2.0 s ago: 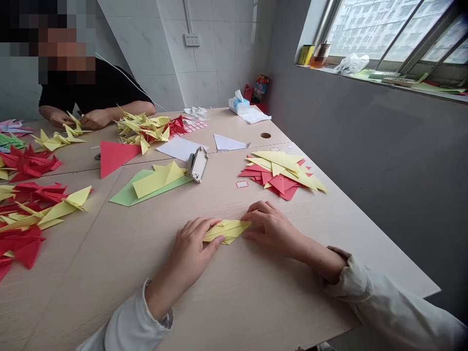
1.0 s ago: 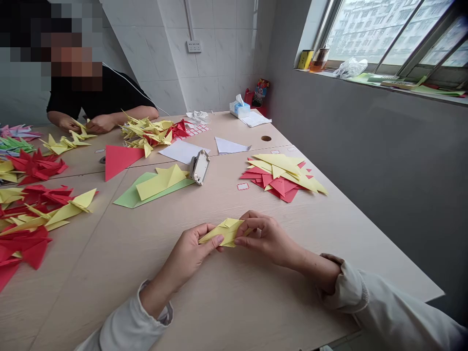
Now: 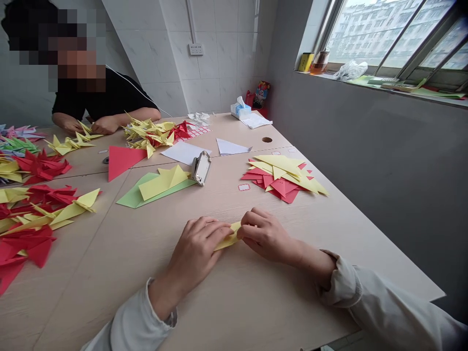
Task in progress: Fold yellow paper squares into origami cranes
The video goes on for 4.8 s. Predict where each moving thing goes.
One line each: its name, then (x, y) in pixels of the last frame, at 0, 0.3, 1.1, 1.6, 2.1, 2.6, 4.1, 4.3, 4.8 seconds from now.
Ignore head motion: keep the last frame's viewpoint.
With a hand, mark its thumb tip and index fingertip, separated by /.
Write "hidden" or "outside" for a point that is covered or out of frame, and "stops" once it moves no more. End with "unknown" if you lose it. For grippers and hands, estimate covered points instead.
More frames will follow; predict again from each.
yellow folded origami paper: (230, 237) (232, 237) (231, 235) (231, 233) (233, 232) (233, 227) (227, 235) (227, 236) (229, 233)
left hand: (223, 242)/(234, 234) (222, 249)/(236, 247) (218, 246)/(229, 253) (215, 246)/(237, 245) (216, 246)/(238, 244) (225, 237)/(228, 230) (218, 240)/(231, 247) (219, 241)/(231, 247) (215, 240)/(236, 244)
right hand: (242, 234)/(240, 241) (244, 244)/(240, 247) (239, 233)/(240, 240) (241, 233)/(245, 239) (246, 232)/(250, 236) (243, 244)/(240, 246) (240, 231)/(238, 235) (239, 232)/(238, 236) (241, 232)/(241, 233)

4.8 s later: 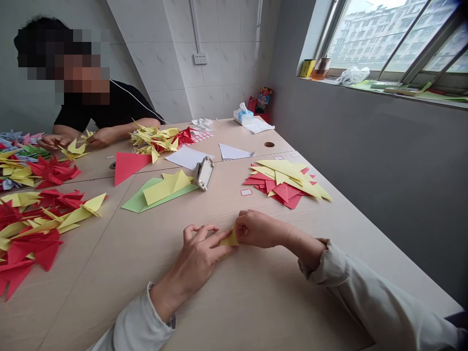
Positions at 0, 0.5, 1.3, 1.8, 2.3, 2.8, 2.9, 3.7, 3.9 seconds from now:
yellow folded origami paper: (231, 239) (232, 240) (226, 226) (234, 224) (232, 229) (234, 242) stops
left hand: (217, 246)/(239, 250) (216, 247)/(237, 250) (213, 227)/(213, 222) (229, 226)/(227, 221) (228, 230)/(224, 226) (229, 233)/(229, 231) (228, 235)/(231, 239) (230, 234)/(225, 231) (231, 233)/(226, 230)
right hand: (243, 238)/(243, 239) (245, 234)/(243, 236) (241, 228)/(239, 233) (242, 223)/(241, 228) (236, 230)/(233, 227) (239, 229)/(233, 232) (242, 230)/(238, 236) (235, 233)/(235, 236) (236, 232)/(239, 235)

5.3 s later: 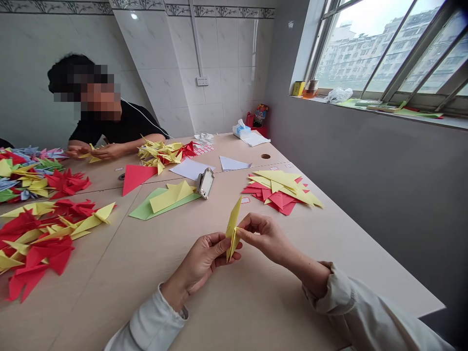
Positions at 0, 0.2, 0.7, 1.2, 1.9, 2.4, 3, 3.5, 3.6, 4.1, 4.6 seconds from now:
yellow folded origami paper: (233, 231) (234, 232) (229, 229) (233, 228) (233, 237) (230, 229) (234, 232) (235, 247) (235, 247) (235, 242) (233, 241)
left hand: (232, 239)/(239, 242) (233, 239)/(238, 242) (235, 238)/(238, 239) (242, 250)/(243, 242) (230, 236)/(230, 236) (230, 238)/(225, 241) (228, 236)/(228, 235) (228, 236)/(231, 235) (228, 236)/(231, 237) (224, 245)/(234, 247) (229, 239)/(226, 235)
right hand: (238, 231)/(240, 235) (233, 240)/(237, 237) (233, 245)/(229, 236) (239, 224)/(238, 233) (237, 230)/(229, 229) (231, 240)/(240, 236) (237, 231)/(235, 234) (240, 233)/(234, 237) (241, 234)/(236, 241) (249, 236)/(239, 251) (237, 236)/(235, 232)

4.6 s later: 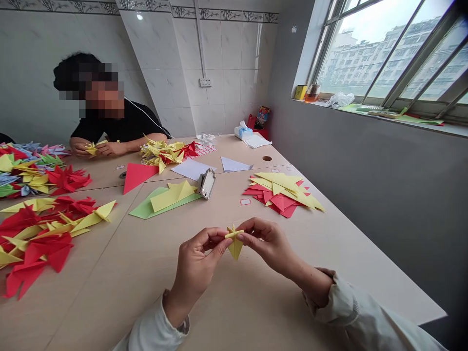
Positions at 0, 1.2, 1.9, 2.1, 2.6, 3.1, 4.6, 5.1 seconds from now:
yellow folded origami paper: (235, 242) (235, 239) (237, 235) (235, 237) (235, 239) (232, 245) (230, 252) (238, 245)
left hand: (231, 240)/(228, 236) (237, 241)/(235, 246) (236, 241)/(240, 238) (241, 247)/(243, 239) (240, 244)/(240, 247) (227, 233)/(227, 237) (226, 230)/(232, 230) (230, 238)/(232, 231)
right hand: (239, 237)/(237, 233) (236, 232)/(240, 237) (237, 233)/(243, 236) (236, 234)/(241, 238) (240, 232)/(242, 234) (233, 241)/(233, 241) (236, 244)/(233, 243) (241, 230)/(240, 233)

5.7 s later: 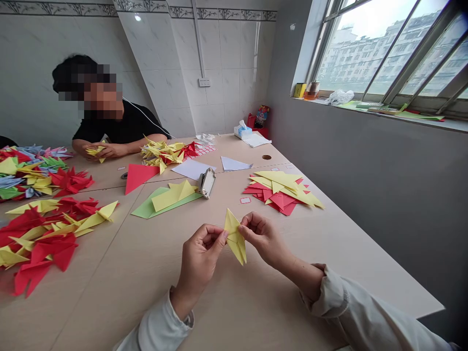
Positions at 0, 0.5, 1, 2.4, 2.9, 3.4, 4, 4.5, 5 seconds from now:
yellow folded origami paper: (235, 237) (236, 239) (231, 241) (234, 238) (234, 239) (234, 238) (231, 246) (240, 259) (240, 261)
left hand: (228, 234)/(225, 236) (231, 236)/(227, 232) (230, 238)/(233, 221) (228, 237)/(231, 234) (225, 233)/(223, 227) (228, 234)/(230, 228) (230, 234)/(230, 237) (242, 244)/(244, 240) (245, 247)/(245, 255)
right hand: (238, 226)/(244, 230) (238, 229)/(243, 234) (245, 227)/(239, 226) (239, 229)/(240, 232) (238, 230)/(246, 229) (238, 231)/(234, 226) (234, 235)/(236, 235) (234, 234)/(239, 244) (245, 220)/(250, 227)

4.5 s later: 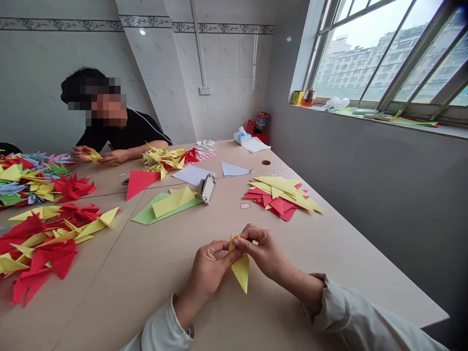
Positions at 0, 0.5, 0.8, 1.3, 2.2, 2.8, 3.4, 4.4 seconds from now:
left hand: (242, 250)/(245, 247) (245, 253)/(245, 262) (236, 247)/(236, 251) (235, 248)/(236, 253) (239, 249)/(241, 247) (243, 252)/(246, 253) (240, 248)/(247, 251) (242, 251)/(240, 260)
right hand: (234, 240)/(239, 250) (245, 225)/(250, 233) (237, 239)/(236, 244) (235, 244)/(239, 254) (236, 242)/(237, 246) (234, 246)/(234, 245) (235, 244)/(237, 246) (233, 247)/(239, 253)

